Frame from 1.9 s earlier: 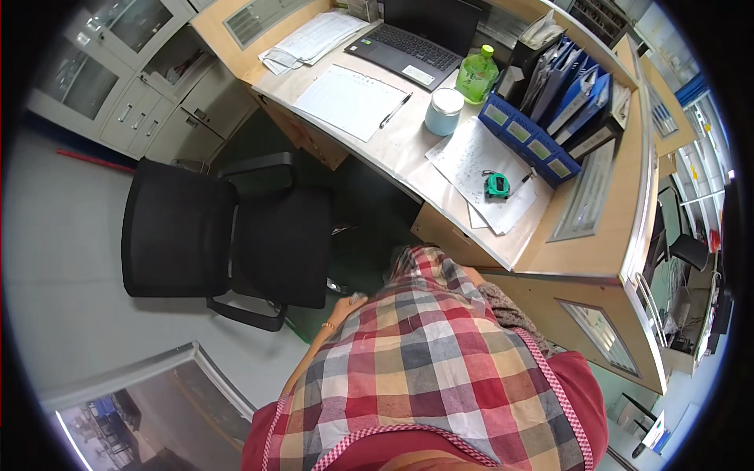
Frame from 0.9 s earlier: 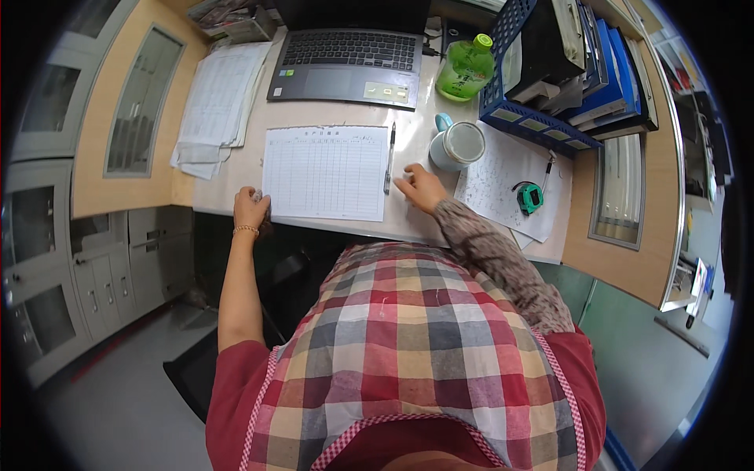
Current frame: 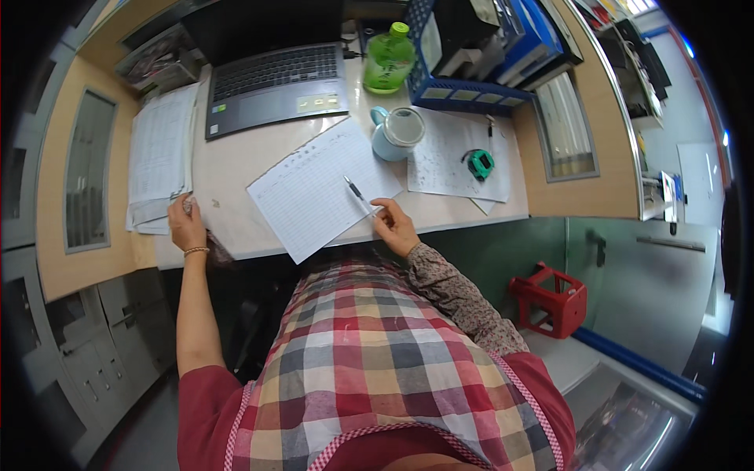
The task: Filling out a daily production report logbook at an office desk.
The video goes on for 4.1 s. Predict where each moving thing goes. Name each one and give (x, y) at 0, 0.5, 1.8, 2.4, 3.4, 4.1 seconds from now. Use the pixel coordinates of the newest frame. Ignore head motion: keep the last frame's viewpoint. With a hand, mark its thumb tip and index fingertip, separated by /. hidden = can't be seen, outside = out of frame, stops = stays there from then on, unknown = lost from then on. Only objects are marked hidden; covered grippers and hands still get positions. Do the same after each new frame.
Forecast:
white production report form: (323, 190) (218, 197) (248, 179) (264, 178) stops
black and clear pen: (360, 198) (258, 196) (185, 172) stops
floral cloth sleeve cover: (205, 238) (175, 237) hidden (160, 206) stops
left hand: (198, 202)/(191, 195) (169, 210)/(158, 201) unknown
right hand: (377, 221)/(374, 207) (255, 198)/(254, 192) (177, 174)/(178, 171) (171, 173)/(175, 173) stops

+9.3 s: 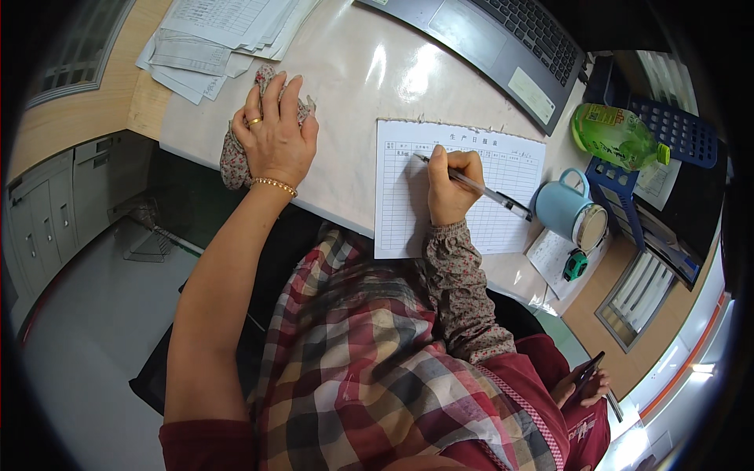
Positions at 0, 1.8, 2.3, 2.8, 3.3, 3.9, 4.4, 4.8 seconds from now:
black and clear pen: (474, 186) (457, 193) (454, 195) (457, 193) (469, 202) (488, 198) stops
right hand: (435, 149)/(442, 170) (417, 158)/(427, 175) (417, 159)/(426, 176) (418, 158)/(428, 174) (431, 161)/(438, 180) (454, 163)/(461, 179) stops

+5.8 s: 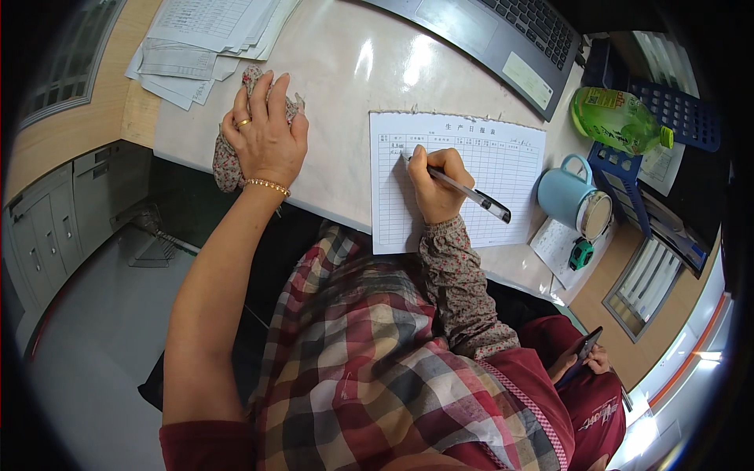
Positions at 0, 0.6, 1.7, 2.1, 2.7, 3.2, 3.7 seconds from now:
white production report form: (456, 183) (470, 191) stops
black and clear pen: (457, 186) (553, 217) (528, 208) (519, 194) (521, 201) stops
right hand: (416, 151)/(427, 168) (525, 172)/(526, 192) (490, 163)/(495, 181) (479, 156)/(488, 175) (488, 158)/(492, 178) (479, 157)/(486, 175) (484, 163)/(489, 181)

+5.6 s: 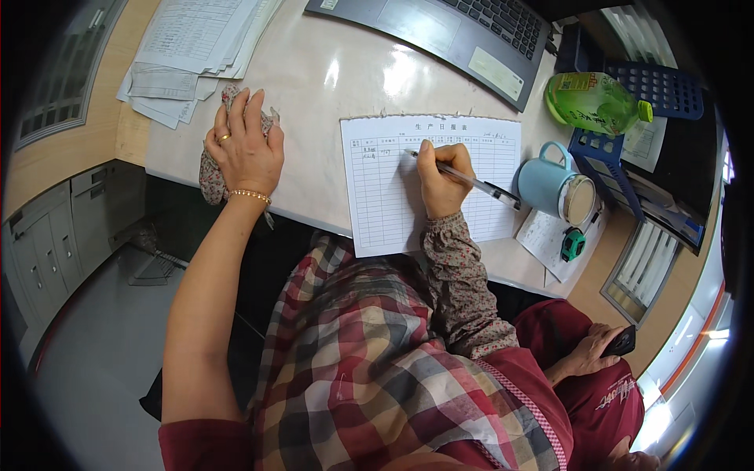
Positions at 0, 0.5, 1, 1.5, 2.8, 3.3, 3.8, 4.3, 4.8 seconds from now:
white production report form: (431, 183) (431, 183) (431, 183) (431, 183) (431, 183) (431, 183) (431, 183) (457, 184) (464, 180)
black and clear pen: (464, 178) (470, 177) (461, 173) (462, 169) (472, 167) (475, 165) (490, 173) (530, 189) (522, 182)
right hand: (426, 144)/(435, 164) (431, 144)/(440, 161) (423, 142)/(432, 159) (425, 139)/(434, 155) (435, 138)/(443, 154) (439, 135)/(448, 151) (456, 139)/(462, 156) (507, 156)/(510, 170) (491, 153)/(497, 168)

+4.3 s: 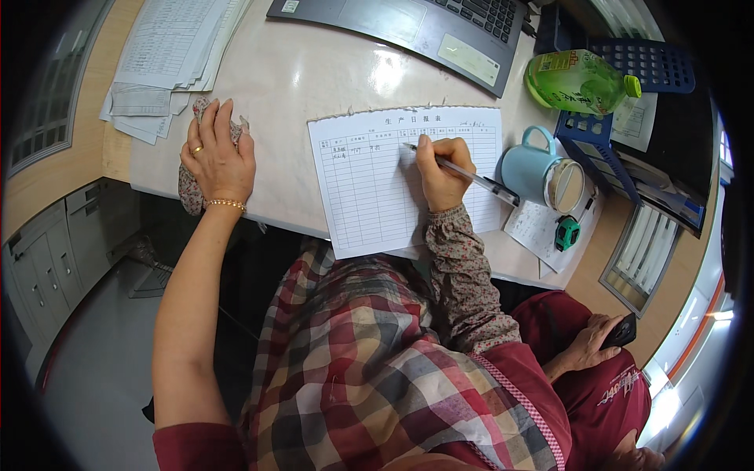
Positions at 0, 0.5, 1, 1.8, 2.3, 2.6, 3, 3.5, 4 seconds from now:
white production report form: (410, 178) (399, 172) (399, 172) (399, 172) (399, 172) (399, 172) (399, 172) (420, 173) (426, 171)
black and clear pen: (463, 173) (454, 165) (438, 162) (444, 163) (443, 162) (445, 160) (466, 170) (482, 171) (483, 169)
right hand: (427, 137)/(436, 154) (407, 137)/(420, 154) (394, 134)/(407, 149) (402, 134)/(413, 150) (402, 132)/(413, 149) (405, 129)/(416, 146) (427, 133)/(434, 151) (444, 138)/(454, 153) (443, 137)/(452, 151)

